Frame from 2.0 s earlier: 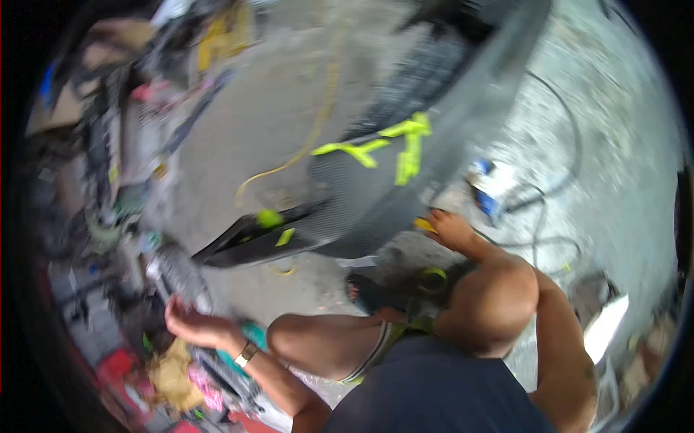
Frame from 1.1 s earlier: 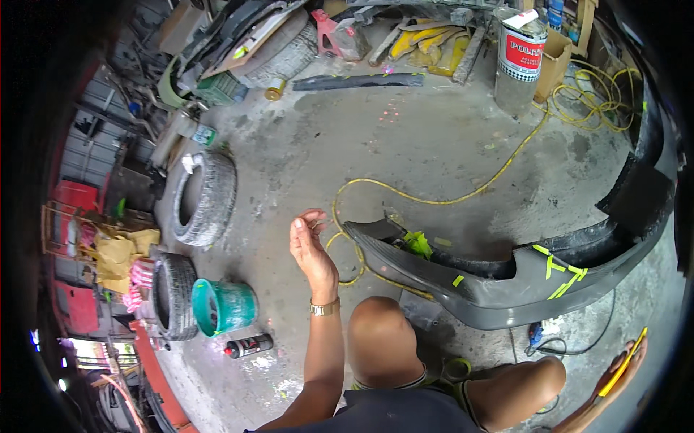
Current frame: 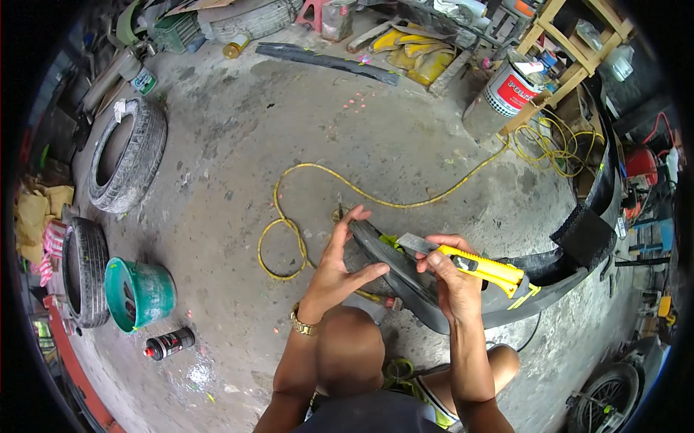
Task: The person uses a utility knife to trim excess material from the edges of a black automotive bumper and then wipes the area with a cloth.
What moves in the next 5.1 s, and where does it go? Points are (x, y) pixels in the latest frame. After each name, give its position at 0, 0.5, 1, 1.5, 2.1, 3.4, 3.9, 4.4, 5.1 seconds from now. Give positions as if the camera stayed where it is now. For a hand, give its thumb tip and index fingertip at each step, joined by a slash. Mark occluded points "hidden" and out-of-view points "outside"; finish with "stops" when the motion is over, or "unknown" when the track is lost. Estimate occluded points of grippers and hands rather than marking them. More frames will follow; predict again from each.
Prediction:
yellow utility knife: (475, 266) (477, 289) (474, 287) (480, 274) (476, 272) (469, 254) (472, 264) (469, 263) (469, 275)
black car bumper with green tape: (534, 297) (538, 291) (536, 291) (547, 289) (540, 294) stops
right hand: (427, 253)/(428, 236) (426, 261)/(429, 258) (416, 259)/(423, 255) (417, 254)/(419, 253) (419, 250)/(419, 255) (420, 246)/(421, 249) (415, 247)/(415, 252) stops

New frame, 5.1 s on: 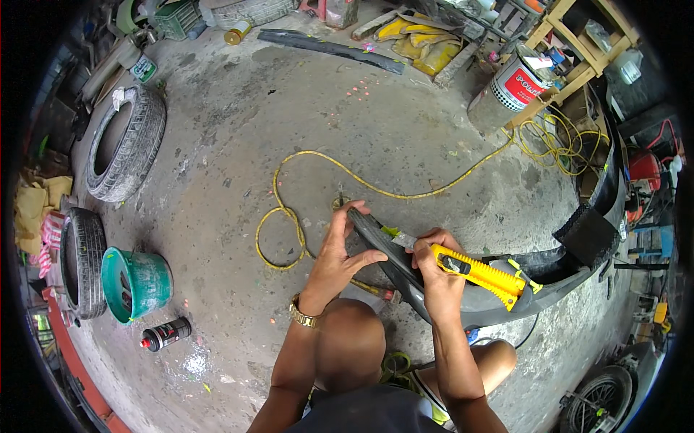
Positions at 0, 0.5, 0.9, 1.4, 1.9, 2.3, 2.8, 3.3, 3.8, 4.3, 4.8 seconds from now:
yellow utility knife: (475, 272) (475, 284) (470, 286) (475, 283) (469, 286) (466, 288) (458, 298) (471, 282) (487, 278) (476, 286) (472, 285)
right hand: (416, 243)/(417, 248) (419, 247)/(418, 253) (411, 248)/(414, 254) (418, 251)/(420, 252) (412, 249)/(414, 252) (411, 250)/(415, 252) (407, 252)/(412, 251) (414, 246)/(417, 247) (436, 243)/(437, 248) (424, 256)/(424, 264) (419, 255)/(422, 262)

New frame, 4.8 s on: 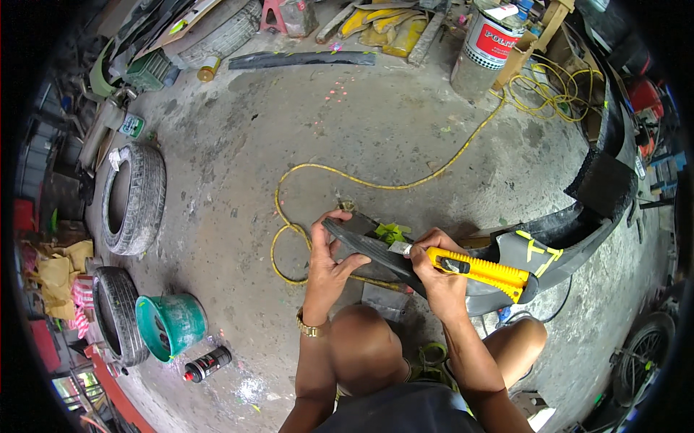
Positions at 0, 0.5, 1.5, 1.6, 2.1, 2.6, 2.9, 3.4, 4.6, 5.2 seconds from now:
yellow utility knife: (474, 270) (476, 251) (476, 248) (475, 250) (473, 258) (475, 258) (475, 277) (475, 259) (469, 227) (474, 284)
right hand: (410, 249)/(414, 255) (417, 243)/(419, 249) (417, 241)/(419, 247) (415, 243)/(415, 249) (410, 244)/(415, 250) (414, 244)/(415, 252) (408, 250)/(413, 256) (415, 242)/(417, 252) (418, 233)/(420, 235) (412, 257)/(418, 262)

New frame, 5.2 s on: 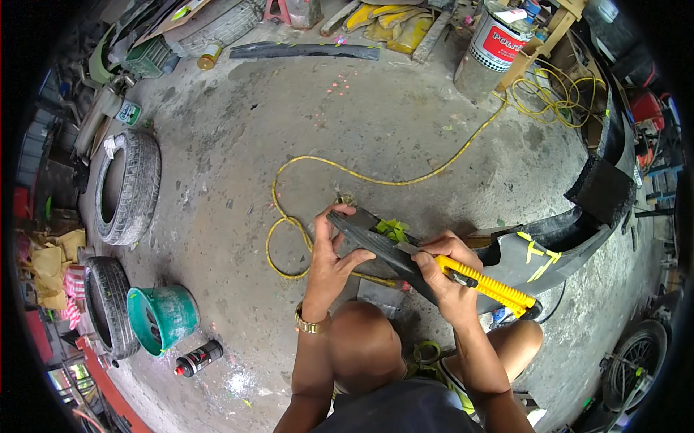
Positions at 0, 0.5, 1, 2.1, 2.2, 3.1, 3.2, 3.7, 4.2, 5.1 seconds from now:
yellow utility knife: (480, 283) (480, 275) (482, 273) (448, 301) (459, 291) (527, 298) (529, 297) (509, 298) (591, 301) (501, 278)
black car bumper with green tape: (555, 267) (554, 268) (555, 265) (524, 261) (528, 262) (541, 267) (540, 263) (556, 250) (536, 266) (554, 256)
left hand: (377, 251)/(344, 203) (378, 252)/(343, 202) (380, 251)/(347, 205) (338, 239)/(316, 216) (361, 243)/(337, 218) (434, 264)/(427, 224) (400, 254)/(394, 212) (363, 267)/(344, 214) (297, 237)/(342, 206) (310, 239)/(349, 214)
right hand: (419, 254)/(424, 259) (418, 248)/(421, 256) (418, 245)/(421, 256) (426, 273)/(413, 266) (439, 268)/(425, 268) (517, 269)/(504, 266) (519, 261)/(507, 256) (450, 260)/(457, 263) (576, 248)/(570, 258) (434, 247)/(439, 257)

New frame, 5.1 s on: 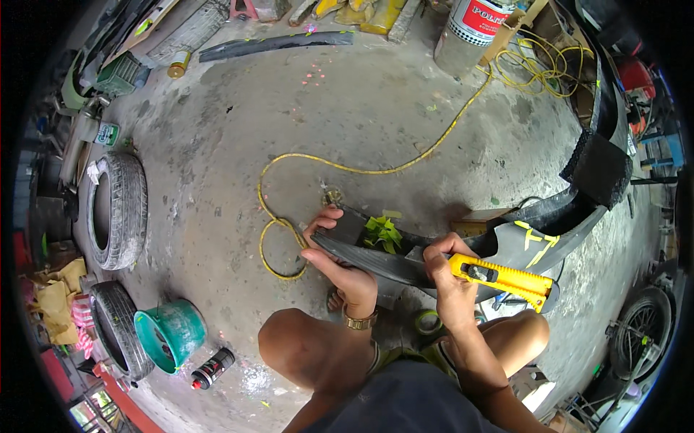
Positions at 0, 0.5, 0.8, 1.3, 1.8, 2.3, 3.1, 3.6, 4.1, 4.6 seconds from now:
yellow utility knife: (496, 277) (481, 275) (478, 274) (478, 270) (477, 267) (475, 268) (478, 269) (474, 236) stops
right hand: (423, 250)/(429, 259) (407, 246)/(413, 258) (403, 249)/(408, 259) (402, 248)/(407, 257) (401, 245)/(407, 257) (399, 248)/(407, 259) (399, 248)/(408, 258) (400, 244)/(405, 246) stops

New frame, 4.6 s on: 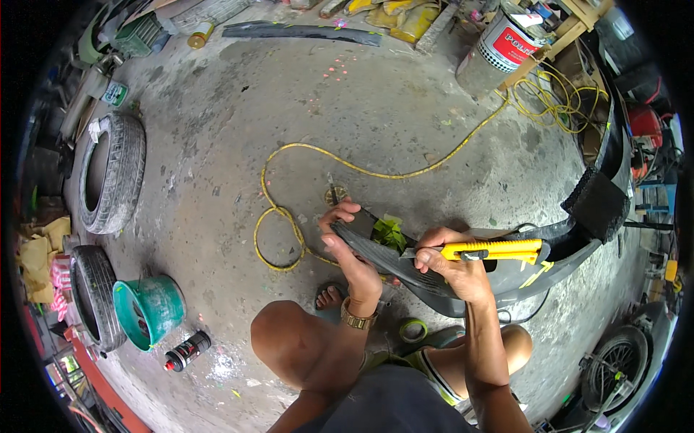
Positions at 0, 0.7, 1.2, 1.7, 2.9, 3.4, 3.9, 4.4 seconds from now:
yellow utility knife: (488, 251) (485, 214) (483, 215) (488, 232) (486, 301) (492, 300) (481, 313) (476, 323)
black car bumper with green tape: (548, 273) (538, 279) stops
right hand: (417, 251)/(418, 253) (411, 246)/(417, 246) (411, 246)/(416, 247) (425, 241)/(429, 245) (413, 279)/(416, 264) stops

